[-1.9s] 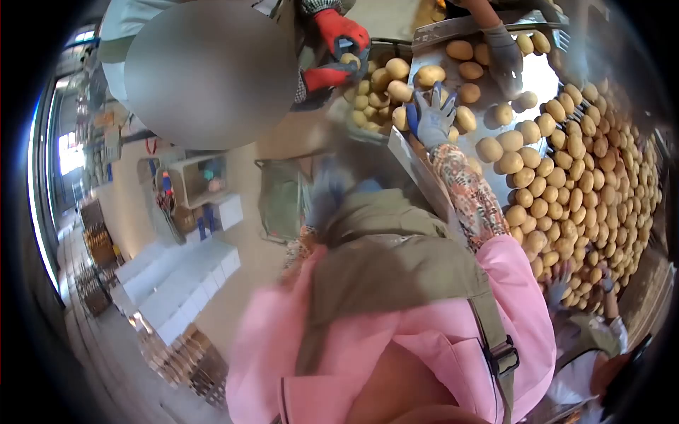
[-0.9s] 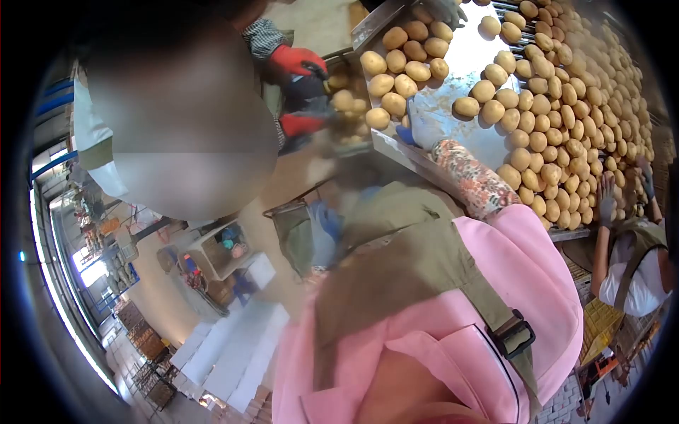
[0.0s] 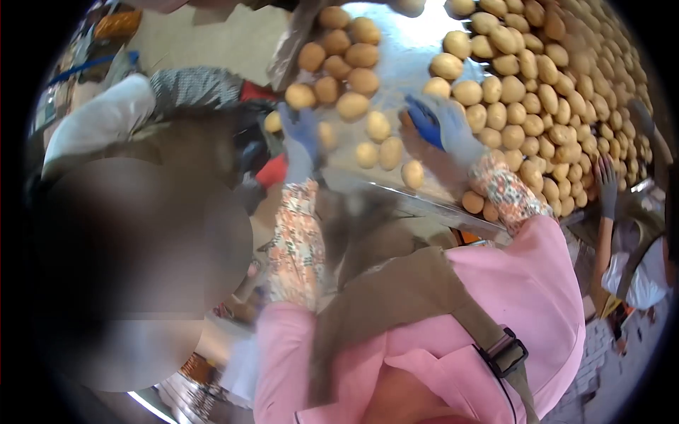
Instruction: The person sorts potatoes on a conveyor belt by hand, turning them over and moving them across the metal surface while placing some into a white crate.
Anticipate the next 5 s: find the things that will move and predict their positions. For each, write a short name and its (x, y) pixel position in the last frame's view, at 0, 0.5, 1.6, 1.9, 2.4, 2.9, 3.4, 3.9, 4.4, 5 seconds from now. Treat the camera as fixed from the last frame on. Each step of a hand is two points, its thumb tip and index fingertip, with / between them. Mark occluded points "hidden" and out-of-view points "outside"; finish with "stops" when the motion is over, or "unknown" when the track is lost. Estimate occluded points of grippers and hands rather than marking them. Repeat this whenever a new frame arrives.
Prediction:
oval yellow potato: (378, 125) (364, 158) hidden hidden hidden hidden hidden hidden hidden hidden
round yellow potato: hidden (449, 118) (376, 173) (327, 160) (325, 158) hidden hidden hidden hidden hidden
round yellow potato: hidden hidden (481, 186) (481, 186) (482, 188) (436, 172) (437, 168) (437, 168) hidden hidden
left hand: (307, 112)/(291, 106) (334, 136)/(303, 122) (359, 173)/(349, 154) (373, 185)/(368, 165) (388, 184)/(388, 159) (320, 163)/(301, 152) (312, 146)/(302, 140) (335, 138)/(306, 133) (341, 141)/(318, 137) (341, 140)/(315, 137)
right hand: (412, 127)/(406, 104) (409, 137)/(400, 128) (442, 184)/(440, 166) (412, 186)/(407, 169) (479, 204)/(482, 190) (449, 184)/(459, 157) (460, 173)/(467, 146) (463, 174)/(469, 150) (305, 114)/(288, 101) (313, 111)/(299, 93)

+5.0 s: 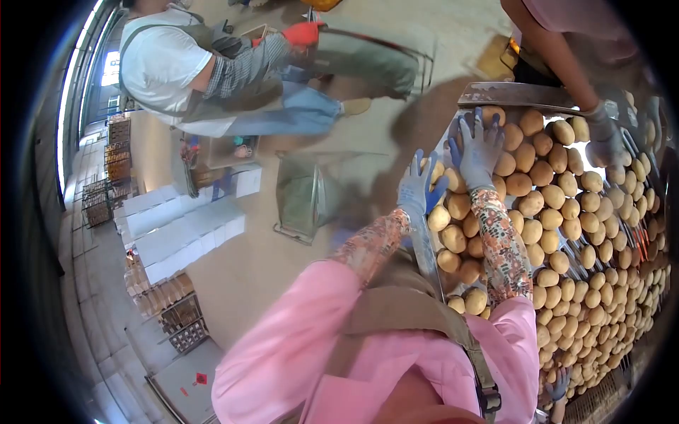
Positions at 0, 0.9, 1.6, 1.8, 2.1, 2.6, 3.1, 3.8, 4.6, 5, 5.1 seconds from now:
green sack on a wire frame: (299, 196) (299, 196) (299, 196) (299, 196) (299, 196) (299, 196) (415, 128) (429, 133) (443, 126) stops
left hand: (445, 180)/(431, 153) (446, 180)/(435, 153) (437, 180)/(432, 154) (443, 175)/(430, 148) (440, 165)/(440, 153) (405, 179)/(413, 163) (384, 180)/(392, 172) (382, 180)/(387, 169) (449, 187)/(461, 163) (445, 199)/(463, 178) (438, 197)/(454, 175)
right hand: (455, 139)/(463, 117) (457, 139)/(466, 120) (455, 162)/(463, 141) (434, 224)/(450, 205) (426, 193)/(440, 171) (420, 186)/(435, 165) (418, 191)/(434, 170) (415, 200)/(431, 184) (467, 285)/(479, 276) (514, 255)/(515, 238) (544, 241)/(547, 229)

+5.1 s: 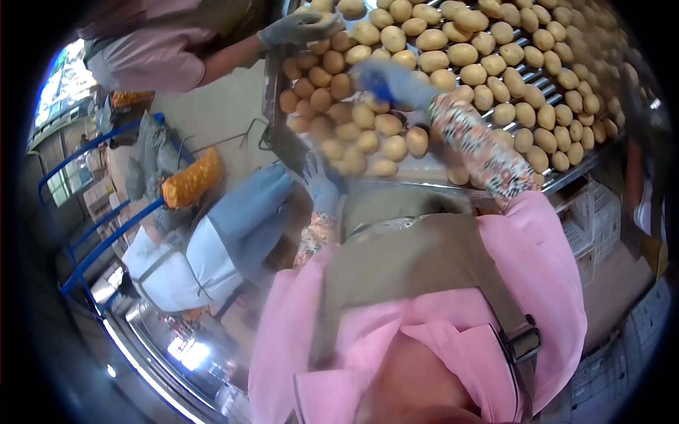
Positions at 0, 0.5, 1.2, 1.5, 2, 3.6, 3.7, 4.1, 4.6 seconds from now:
round yellow potato: hidden (357, 126) (332, 134) (311, 152) (303, 162) hidden hidden hidden hidden
plump yellow potato: hidden hidden hidden hidden hidden (445, 130) (445, 130) (455, 103) (436, 182)
left hand: (336, 170)/(319, 152) (370, 163)/(345, 134) (340, 154)/(319, 132) (321, 155)/(304, 137) (344, 165)/(337, 144) (352, 142)/(346, 119) (344, 155)/(337, 130) (314, 159)/(295, 143) (364, 155)/(365, 132)
right hand: (365, 81)/(360, 74) (401, 162)/(390, 142) (428, 153)/(422, 134) (394, 176)/(393, 159) (410, 183)/(402, 174) (373, 165)/(363, 150) (418, 152)/(414, 141) (454, 115)/(467, 103) (434, 186)/(441, 166)

